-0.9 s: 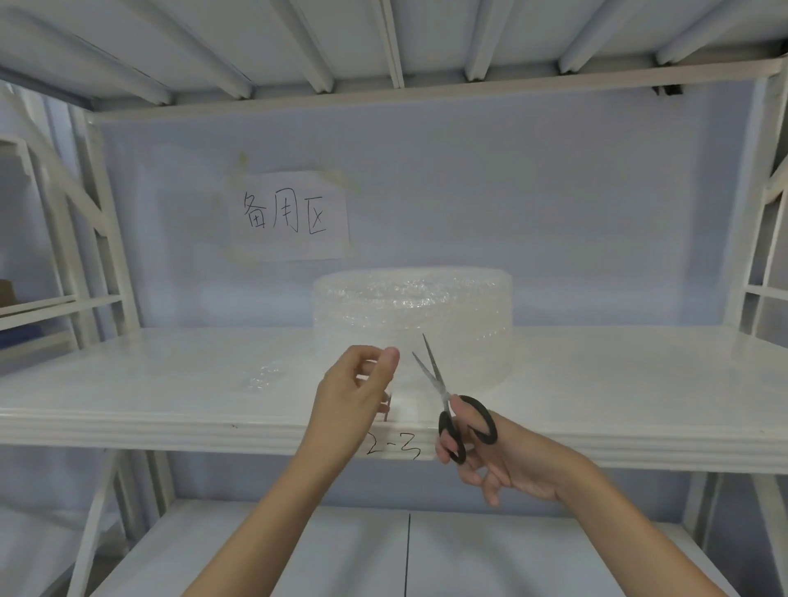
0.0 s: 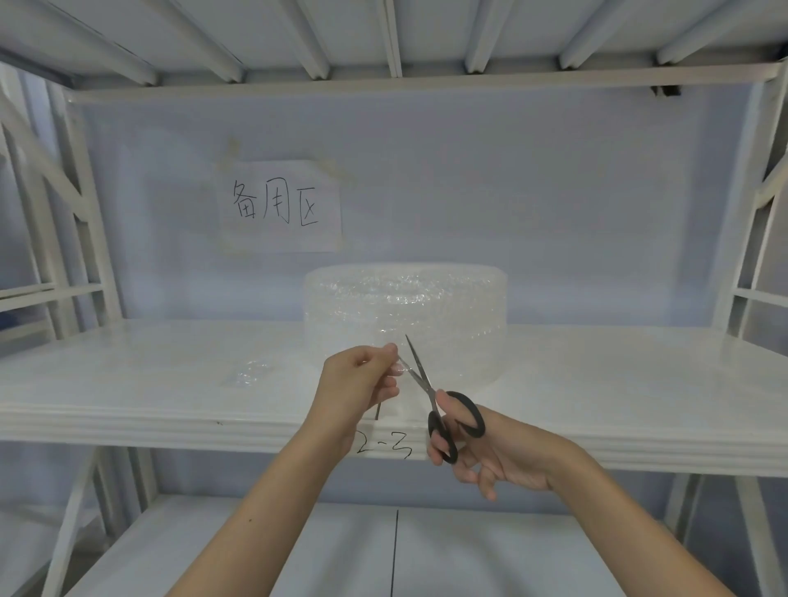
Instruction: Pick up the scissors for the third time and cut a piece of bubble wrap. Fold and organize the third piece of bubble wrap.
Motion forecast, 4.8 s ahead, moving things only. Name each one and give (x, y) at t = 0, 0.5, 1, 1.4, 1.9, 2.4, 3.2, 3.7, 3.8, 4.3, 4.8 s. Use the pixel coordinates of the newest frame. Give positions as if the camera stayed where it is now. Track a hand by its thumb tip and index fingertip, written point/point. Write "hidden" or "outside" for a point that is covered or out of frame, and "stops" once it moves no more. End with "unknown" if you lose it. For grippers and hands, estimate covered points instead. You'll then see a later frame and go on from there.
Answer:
black-handled scissors: (437, 404) (418, 378) (416, 360) (519, 321) (533, 357) (533, 367) (534, 384) stops
small piece of clear bubble wrap: (395, 362) (393, 362) (399, 379) (381, 397) (378, 393) (366, 377) (296, 380) (277, 387) (277, 384) (257, 378) (252, 378)
left hand: (393, 344)/(402, 361) (397, 353)/(403, 368) (400, 368)/(407, 382) (378, 372)/(387, 376) (372, 369)/(383, 372) (359, 355)/(370, 356) (293, 365)/(301, 346) (258, 384)/(279, 355) (258, 380)/(275, 356) (252, 375)/(250, 370) (246, 376)/(247, 375)
right hand: (433, 394)/(445, 451) (402, 368)/(423, 415) (399, 359)/(422, 397) (488, 328)/(494, 354) (528, 370)/(547, 391) (451, 339)/(466, 361) (297, 371)/(285, 378) (280, 366)/(269, 365) (279, 364)/(271, 362) (255, 358)/(258, 345) (249, 359)/(250, 346)

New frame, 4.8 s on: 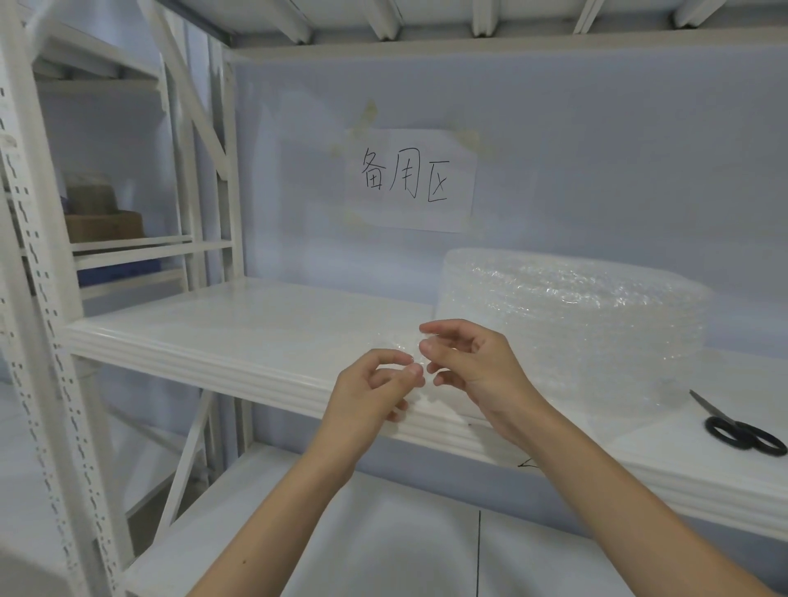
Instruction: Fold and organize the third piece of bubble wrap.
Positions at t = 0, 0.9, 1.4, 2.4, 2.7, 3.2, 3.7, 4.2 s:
small piece of clear bubble wrap: (421, 366) (422, 370) (431, 368) (395, 347) (378, 326) (361, 329) (350, 339) (356, 344)
left hand: (417, 363)/(414, 361) (423, 377)/(420, 387) (433, 381)/(429, 390) (377, 360)/(391, 359) (365, 324)/(368, 322) (352, 332)/(352, 335) (338, 342)/(338, 353) (333, 335)/(329, 342)
right hand: (421, 345)/(418, 330) (421, 351)/(418, 342) (436, 351)/(432, 341) (403, 331)/(401, 325) (385, 308)/(384, 305) (367, 312)/(366, 311) (360, 331)/(361, 333) (388, 302)/(379, 310)

